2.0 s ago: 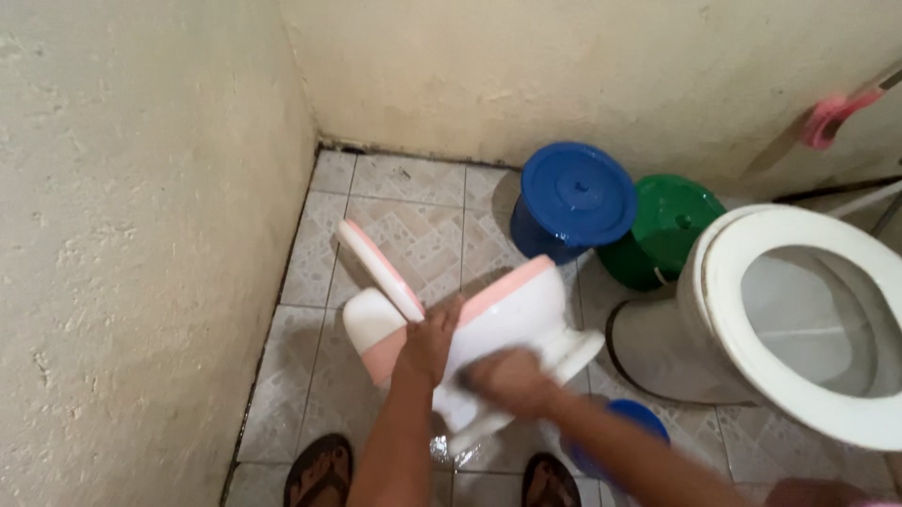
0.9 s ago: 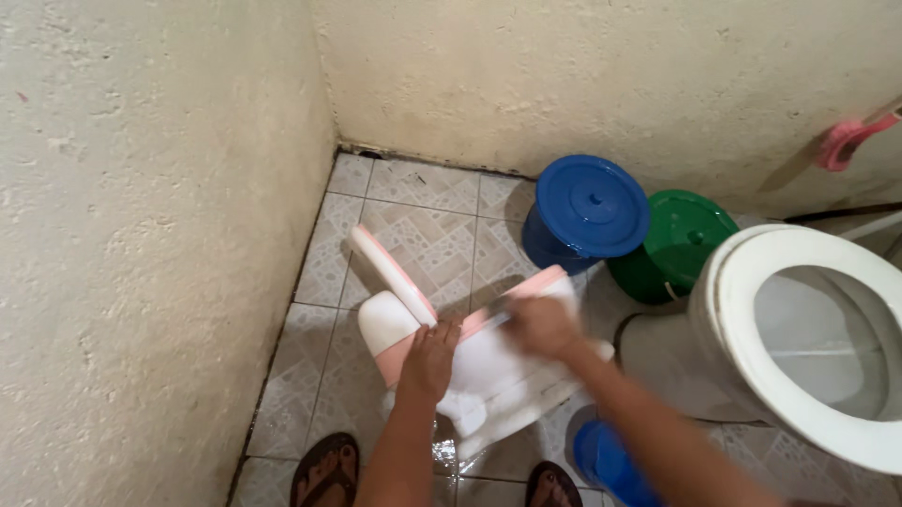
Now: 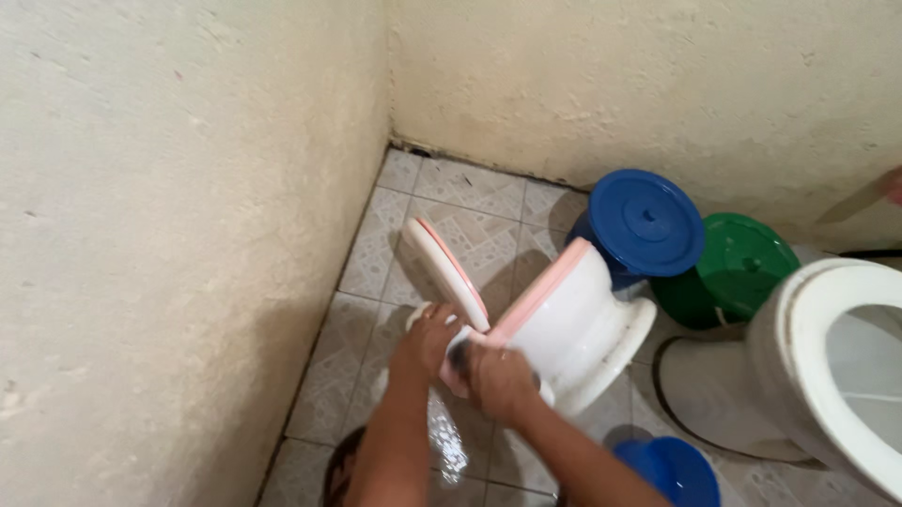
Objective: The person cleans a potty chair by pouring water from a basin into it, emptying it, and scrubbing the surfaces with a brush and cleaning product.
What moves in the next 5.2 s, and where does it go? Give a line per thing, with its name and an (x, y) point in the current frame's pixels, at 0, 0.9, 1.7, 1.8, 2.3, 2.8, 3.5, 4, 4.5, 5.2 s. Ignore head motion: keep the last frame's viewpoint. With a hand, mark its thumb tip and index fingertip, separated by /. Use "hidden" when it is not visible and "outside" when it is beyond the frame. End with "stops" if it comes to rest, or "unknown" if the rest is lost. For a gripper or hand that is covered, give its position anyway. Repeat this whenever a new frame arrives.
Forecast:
pink and white potty chair: (533, 335) (544, 333) (532, 343) (539, 350) (526, 371) (518, 374) (510, 375) (507, 372) (472, 361) (417, 370)
gray scrub brush: (462, 358) (493, 337) (598, 286) (635, 300) (601, 375) (493, 401) (520, 405) (567, 355) (590, 333) (477, 351)
left hand: (455, 334)/(463, 325) (451, 340)/(472, 322) (467, 342)/(481, 330) (494, 339)/(504, 326) (478, 357)/(493, 336) (468, 348)/(485, 344) (460, 355)/(485, 342) (467, 344)/(488, 336) (431, 327)/(450, 315) (423, 399)/(455, 322)
right hand: (471, 376)/(478, 347) (490, 366)/(487, 354) (598, 302)/(609, 290) (636, 314)/(639, 296) (621, 399)/(608, 384) (446, 430)/(448, 427) (476, 444)/(475, 436) (555, 378)/(543, 373) (588, 357)/(583, 318) (484, 366)/(477, 353)

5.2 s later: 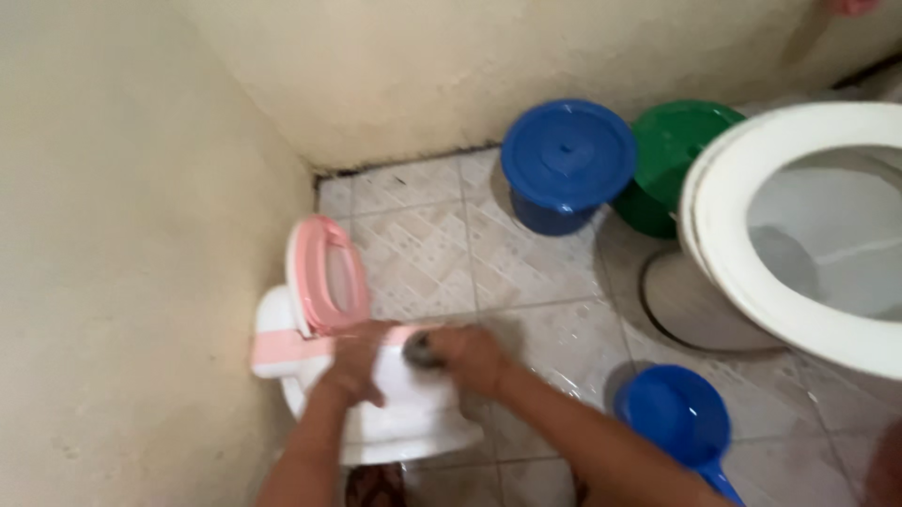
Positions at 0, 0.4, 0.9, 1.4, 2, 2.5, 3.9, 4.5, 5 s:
gray scrub brush: (424, 351) (427, 378) (432, 390) (464, 396) (494, 349) (440, 298) (439, 290) (384, 340) (408, 399)
left hand: (393, 412)/(404, 327) (378, 408)/(392, 324) (393, 396)/(399, 313) (380, 397)/(393, 314) (430, 370)/(415, 297) (386, 415)/(363, 327) (365, 379)/(356, 352) (360, 369)/(361, 360) (360, 364)/(361, 353)
right hand: (437, 363)/(424, 354) (435, 405)/(422, 403) (438, 418)/(420, 414) (465, 407)/(454, 392) (498, 357)/(506, 344) (451, 332)/(441, 300) (446, 304)/(430, 281) (398, 356)/(379, 344) (411, 424)/(404, 416)

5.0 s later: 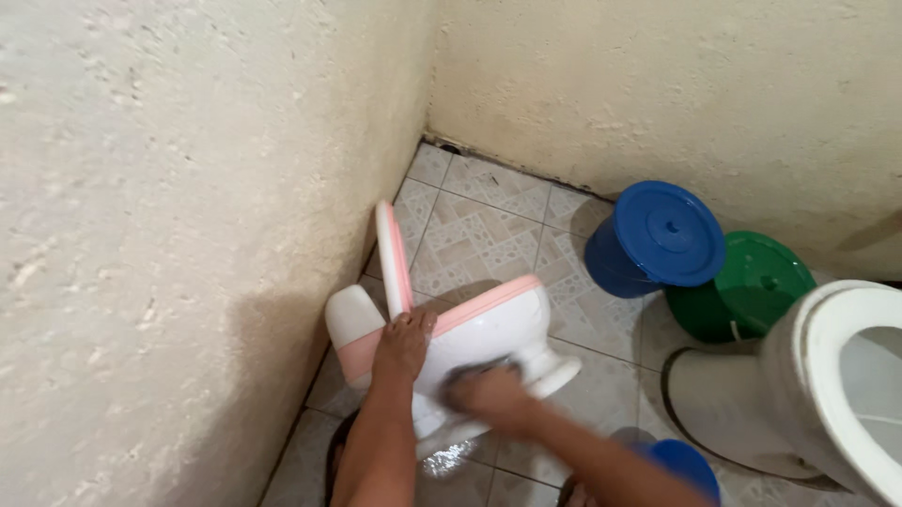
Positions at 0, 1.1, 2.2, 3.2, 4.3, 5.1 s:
pink and white potty chair: (448, 355) (454, 361) (480, 351) (479, 346) (481, 349) (475, 355)
gray scrub brush: (472, 380) (533, 374) (537, 372) (504, 387) (498, 423) (558, 385)
left hand: (429, 330)/(430, 320) (429, 333)/(435, 324) (459, 327)/(465, 314) (458, 325)/(464, 313) (457, 322)/(462, 313) (450, 324)/(454, 315)
right hand: (468, 404)/(461, 394) (533, 397)/(530, 388) (547, 397)/(537, 376) (475, 417)/(472, 408) (456, 454)/(458, 440) (551, 397)/(547, 373)

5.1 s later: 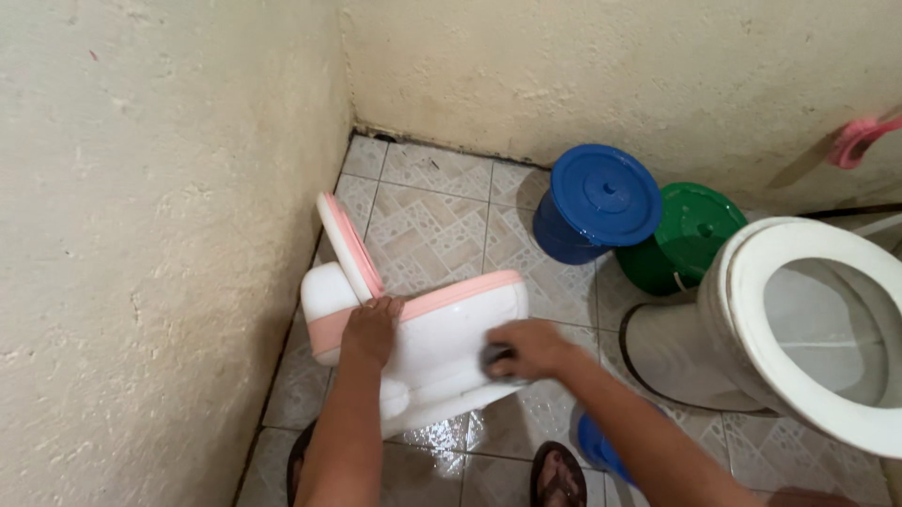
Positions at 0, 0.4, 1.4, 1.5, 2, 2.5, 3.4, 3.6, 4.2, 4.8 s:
gray scrub brush: (499, 361) (518, 353) (514, 359) (472, 371) (480, 365) (421, 386) (423, 381) (519, 347) (436, 336) (438, 320)
left hand: (389, 317)/(394, 306) (439, 351)/(447, 281) (394, 321)/(408, 298) (394, 322)/(407, 298) (391, 322)/(404, 302) (395, 324)/(409, 304) (396, 328)/(408, 306) (398, 324)/(410, 301) (395, 324)/(408, 291) (390, 318)/(406, 292)
right hand: (493, 374)/(487, 351) (517, 365)/(513, 339) (516, 373)/(513, 359) (475, 393)/(471, 379) (484, 385)/(476, 371) (397, 422)/(394, 408) (429, 403)/(436, 390) (515, 361)/(514, 349) (419, 374)/(412, 371) (453, 342)/(432, 328)

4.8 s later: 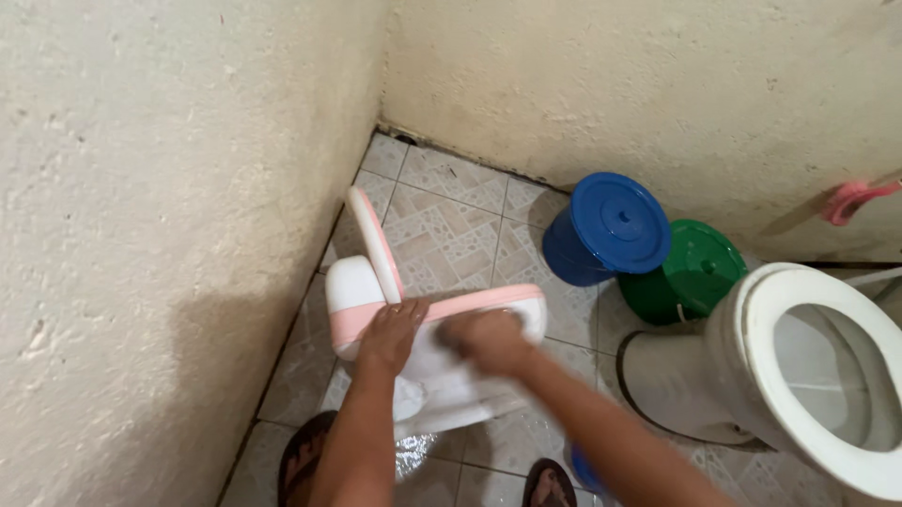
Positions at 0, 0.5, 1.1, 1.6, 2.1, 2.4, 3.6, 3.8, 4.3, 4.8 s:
gray scrub brush: (458, 332) (452, 328) (485, 332) (426, 371) (451, 392) (460, 393) (479, 408) (532, 380) (468, 394) (518, 315)
left hand: (405, 326)/(423, 301) (404, 327)/(420, 311) (402, 322)/(416, 308) (411, 317)/(431, 308) (412, 321)/(432, 309) (410, 321)/(429, 311) (403, 319)/(426, 301) (403, 320)/(425, 300) (403, 340)/(417, 302) (471, 349)/(465, 283)
right hand: (470, 355)/(452, 340) (461, 343)/(449, 325) (488, 353)/(469, 333) (396, 407)/(396, 401) (428, 413)/(426, 403) (444, 415)/(445, 407) (445, 445)/(450, 434) (531, 400)/(528, 383) (464, 413)/(465, 402) (525, 336)/(514, 312)

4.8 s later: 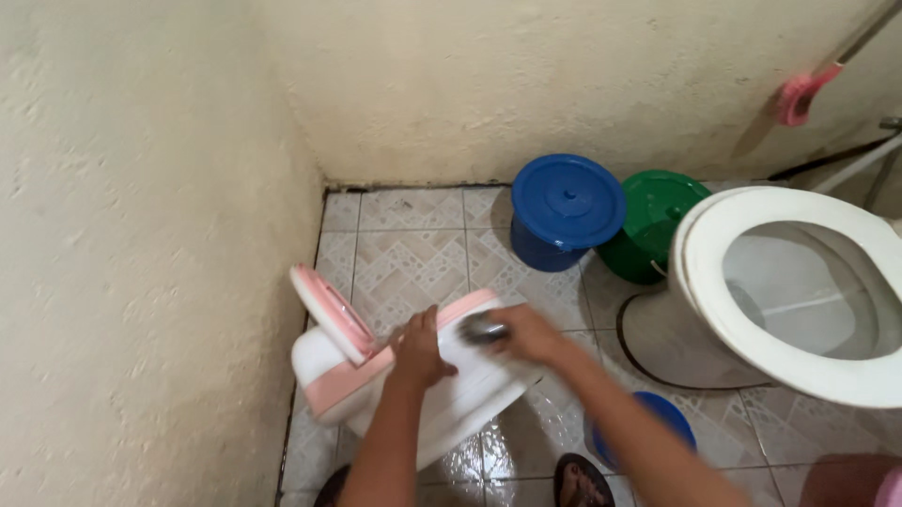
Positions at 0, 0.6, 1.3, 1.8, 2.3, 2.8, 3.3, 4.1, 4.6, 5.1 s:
gray scrub brush: (482, 330) (453, 358) (469, 305) (464, 351) (515, 354) (497, 369) (464, 365) (500, 345) (505, 349) (498, 356)
left hand: (453, 375)/(430, 312) (445, 387)/(428, 319) (443, 388)/(423, 325) (442, 388)/(422, 321) (444, 383)/(421, 319) (447, 385)/(424, 317) (446, 378)/(424, 317) (380, 424)/(365, 370) (378, 390)/(381, 359) (366, 419)/(369, 364)
right hand: (494, 348)/(478, 328) (473, 367)/(460, 357) (478, 321)/(463, 304) (489, 359)/(470, 352) (533, 373)/(512, 358) (502, 385)/(490, 376) (490, 369)/(478, 361) (515, 363)/(513, 351) (521, 367)/(521, 357) (513, 372)/(507, 364)

